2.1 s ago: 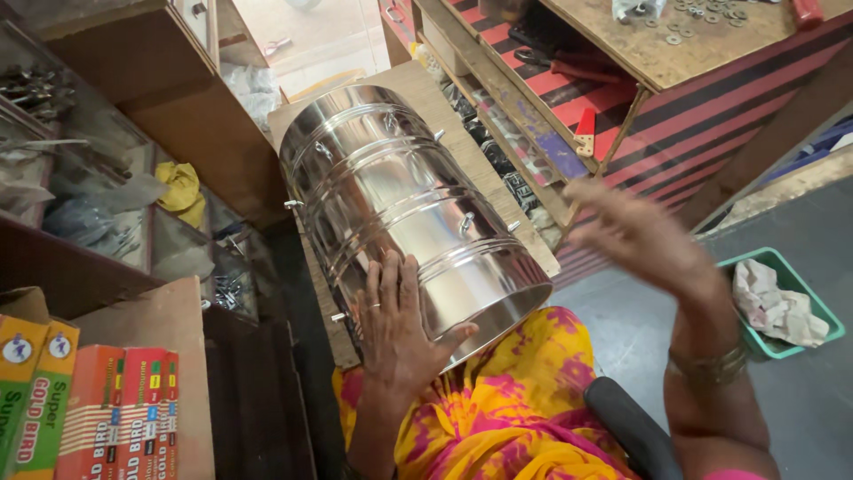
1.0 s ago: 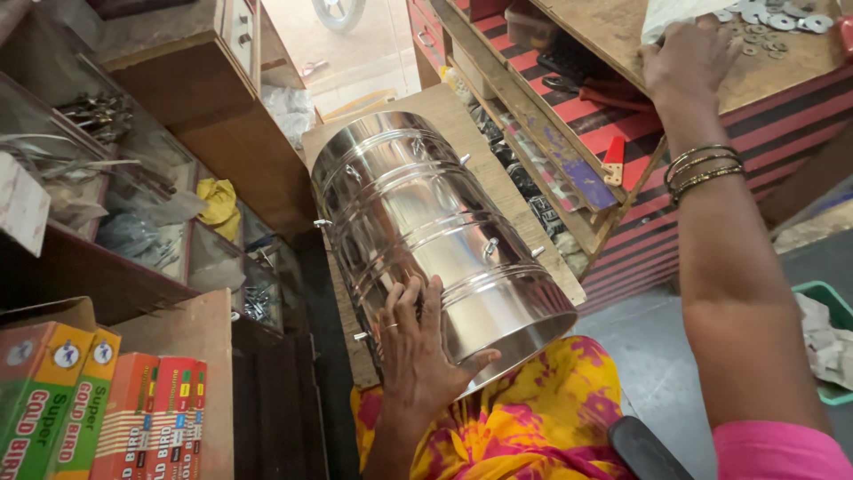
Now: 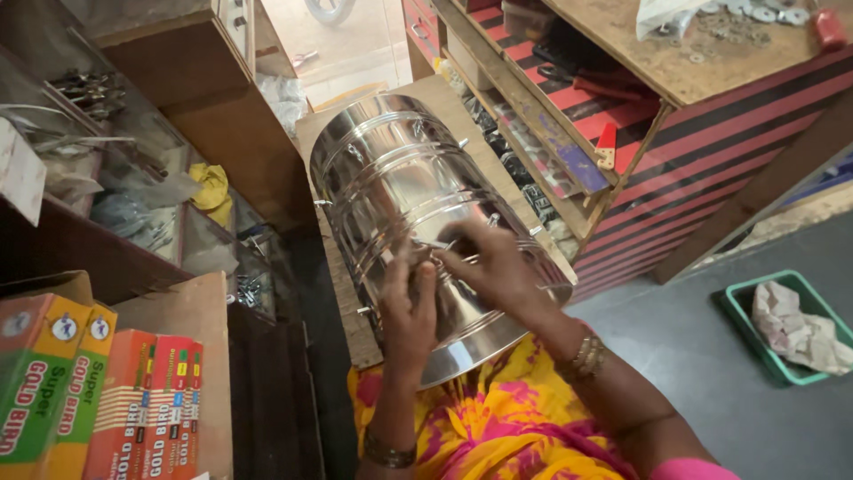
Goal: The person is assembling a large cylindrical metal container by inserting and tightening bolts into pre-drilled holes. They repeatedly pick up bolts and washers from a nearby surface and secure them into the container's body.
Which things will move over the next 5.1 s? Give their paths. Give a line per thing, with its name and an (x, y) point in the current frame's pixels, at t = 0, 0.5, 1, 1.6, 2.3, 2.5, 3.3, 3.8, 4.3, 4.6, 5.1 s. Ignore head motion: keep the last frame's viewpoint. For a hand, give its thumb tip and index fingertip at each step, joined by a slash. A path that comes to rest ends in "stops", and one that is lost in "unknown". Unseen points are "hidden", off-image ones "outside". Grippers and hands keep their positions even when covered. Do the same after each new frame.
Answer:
small silver bolt: (429, 248) (419, 256) (428, 258) (425, 261) (421, 257) (421, 253) (394, 254) (397, 253) (389, 254) (386, 253) (394, 246)
left hand: (427, 263)/(412, 235) (426, 259)/(425, 245) (431, 269)/(423, 252) (420, 270)/(420, 260) (416, 264)/(416, 258) (414, 263)/(415, 259) (388, 256)/(384, 256) (377, 256)/(372, 255) (373, 257)/(370, 257) (367, 256)/(363, 259) (382, 251)/(381, 244)
right hand: (438, 254)/(442, 238) (427, 256)/(435, 255) (435, 250)/(433, 252) (437, 259)/(432, 256) (440, 253)/(435, 255) (445, 249)/(433, 229) (416, 246)/(412, 245) (414, 255)/(404, 243) (416, 249)/(410, 244) (419, 248)/(407, 231) (421, 235)/(411, 239)

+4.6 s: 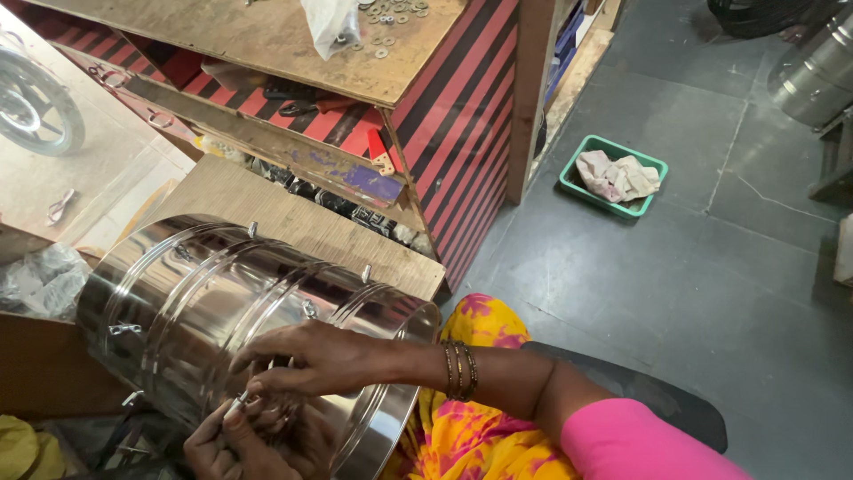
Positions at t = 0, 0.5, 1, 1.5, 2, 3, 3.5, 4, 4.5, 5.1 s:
small silver bolt: (240, 401) (241, 390) (259, 386) (264, 387) (238, 404) (254, 395) (261, 391) stops
left hand: (228, 412)/(231, 413) (236, 400)/(232, 393) (256, 395)/(255, 390) (259, 396)/(261, 389) (232, 422)/(233, 413) (267, 394)/(254, 395) (270, 386)/(254, 394) (271, 384)/(258, 390) (272, 384)/(260, 392) (276, 380)/(265, 388)
right hand: (256, 387)/(239, 373) (254, 368)/(254, 373) (279, 372)/(272, 369) (282, 371)/(282, 371) (288, 347)/(279, 345) (284, 355)/(276, 352) outside (350, 348)/(336, 334) (344, 332)/(330, 335) (335, 341)/(319, 346)

